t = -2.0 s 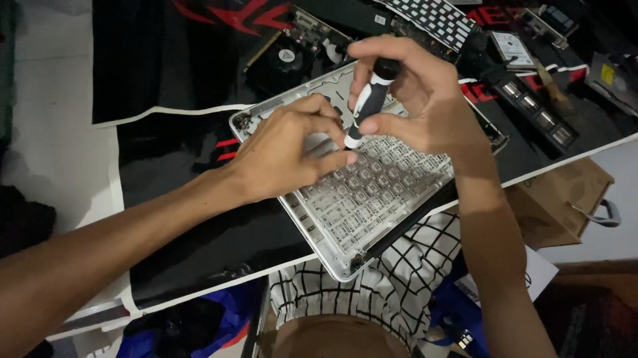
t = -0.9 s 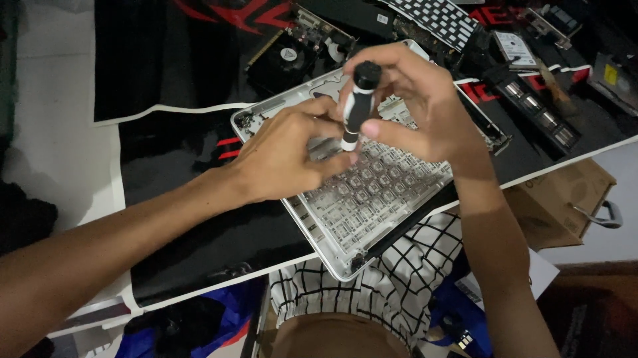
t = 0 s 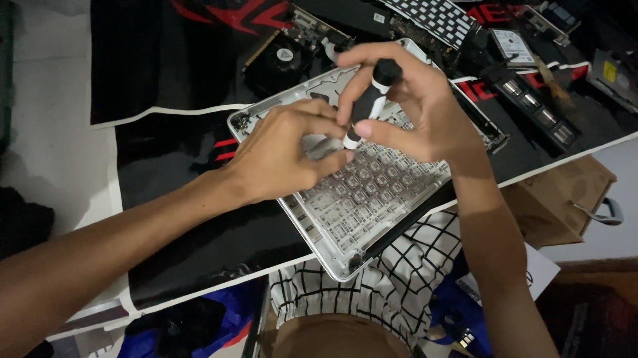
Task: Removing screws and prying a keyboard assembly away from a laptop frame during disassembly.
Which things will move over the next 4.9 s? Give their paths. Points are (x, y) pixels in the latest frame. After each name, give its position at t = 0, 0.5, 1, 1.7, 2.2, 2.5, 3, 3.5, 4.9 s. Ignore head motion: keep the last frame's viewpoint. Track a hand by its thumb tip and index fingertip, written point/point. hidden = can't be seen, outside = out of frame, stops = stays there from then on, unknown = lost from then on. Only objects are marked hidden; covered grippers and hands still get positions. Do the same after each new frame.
black and white screwdriver: (370, 103) (351, 89) (323, 67) (307, 68) (391, 205) (407, 287) (404, 304) stops
left hand: (352, 157)/(349, 150) (355, 144)/(338, 142) (346, 126)/(326, 126) (333, 122)/(336, 112) (366, 198)/(373, 178) (377, 232)/(385, 234) (377, 241)/(381, 244) (376, 235)/(379, 245) (375, 231)/(378, 243)
right hand: (352, 128)/(339, 62) (369, 91)/(362, 82) (343, 154)/(351, 136) (331, 108)/(331, 102) (282, 79)/(284, 81) (296, 94)/(291, 89) (295, 99)/(291, 98) (291, 101)/(287, 99) (289, 99)/(288, 95)

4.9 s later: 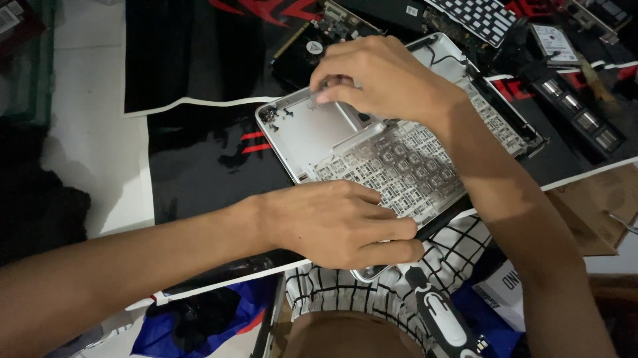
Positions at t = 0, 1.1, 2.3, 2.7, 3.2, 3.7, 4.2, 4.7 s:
black and white screwdriver: (439, 314) (438, 314) (438, 313) (439, 314) (406, 108) (396, 71) (388, 85) (377, 91)
left hand: (405, 234)/(408, 246) (403, 234)/(409, 247) (404, 234)/(410, 246) (403, 234)/(408, 247) (382, 146)/(382, 139) (374, 129)/(366, 119) (374, 136)/(365, 124) (372, 133)/(368, 124)
right hand: (319, 94)/(318, 91) (330, 85)/(317, 95) (337, 86)/(325, 102) (344, 88)/(333, 106) (348, 71)/(333, 80) (347, 74)/(329, 63) (337, 81)/(325, 69) (342, 60)/(328, 61)

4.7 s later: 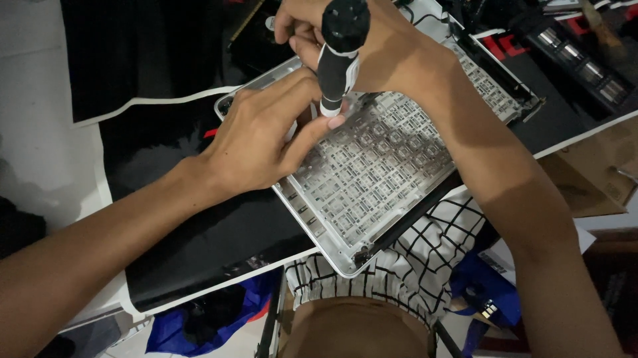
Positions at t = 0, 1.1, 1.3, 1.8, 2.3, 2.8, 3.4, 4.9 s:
black and white screwdriver: (337, 68) (331, 91) (333, 92) (333, 92) (334, 93) (334, 93) (336, 93) (321, 23)
left hand: (337, 117)/(333, 107) (339, 126)/(333, 119) (339, 125)/(328, 122) (339, 126)/(328, 121) (340, 127)/(339, 118) (342, 128)/(338, 120) (341, 128)/(337, 119) (328, 96)/(298, 98)
right hand: (300, 35)/(285, 38) (310, 43)/(294, 44) (307, 34)/(294, 45) (315, 43)/(294, 47) (316, 44)/(295, 48) (314, 45)/(296, 49) (310, 38)/(297, 49) outside

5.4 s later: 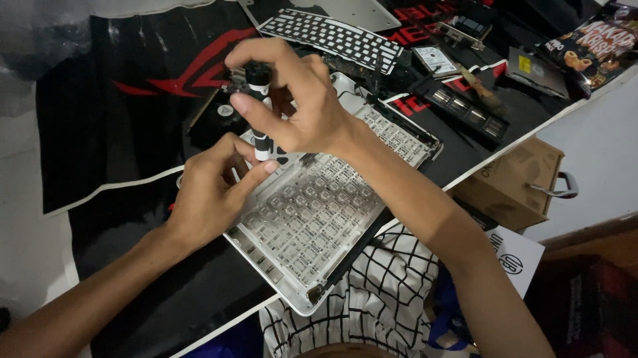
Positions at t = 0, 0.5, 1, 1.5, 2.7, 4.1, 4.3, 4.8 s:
black and white screwdriver: (260, 114) (269, 121) (262, 130) (274, 143) (294, 134) stops
left hand: (273, 167)/(257, 165) (271, 165)/(270, 165) (277, 177)/(266, 185) (278, 181)/(268, 188) (268, 174)/(262, 176) (267, 175)/(264, 175) (264, 177)/(263, 178) (264, 177)/(260, 184)
right hand: (239, 99)/(236, 68) (241, 99)/(242, 62) (230, 112)/(228, 93) (253, 133)/(250, 103) (275, 111)/(283, 86) (278, 112)/(317, 116) (278, 113)/(320, 118) (278, 113)/(312, 115)

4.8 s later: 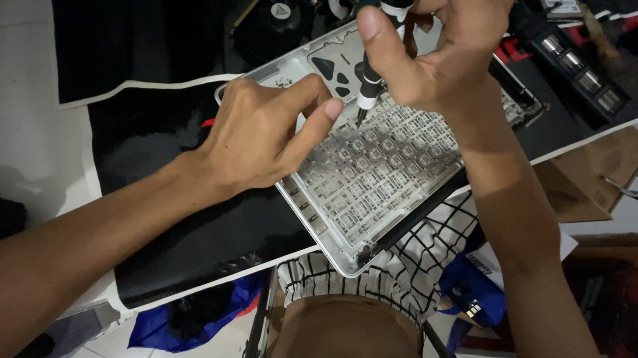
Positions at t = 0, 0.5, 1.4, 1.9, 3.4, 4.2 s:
left hand: (333, 105)/(320, 113) (333, 107)/(314, 123) (337, 110)/(300, 132) stops
right hand: (366, 16)/(410, 29) (366, 16)/(409, 24) (362, 14)/outside (357, 13)/outside stops

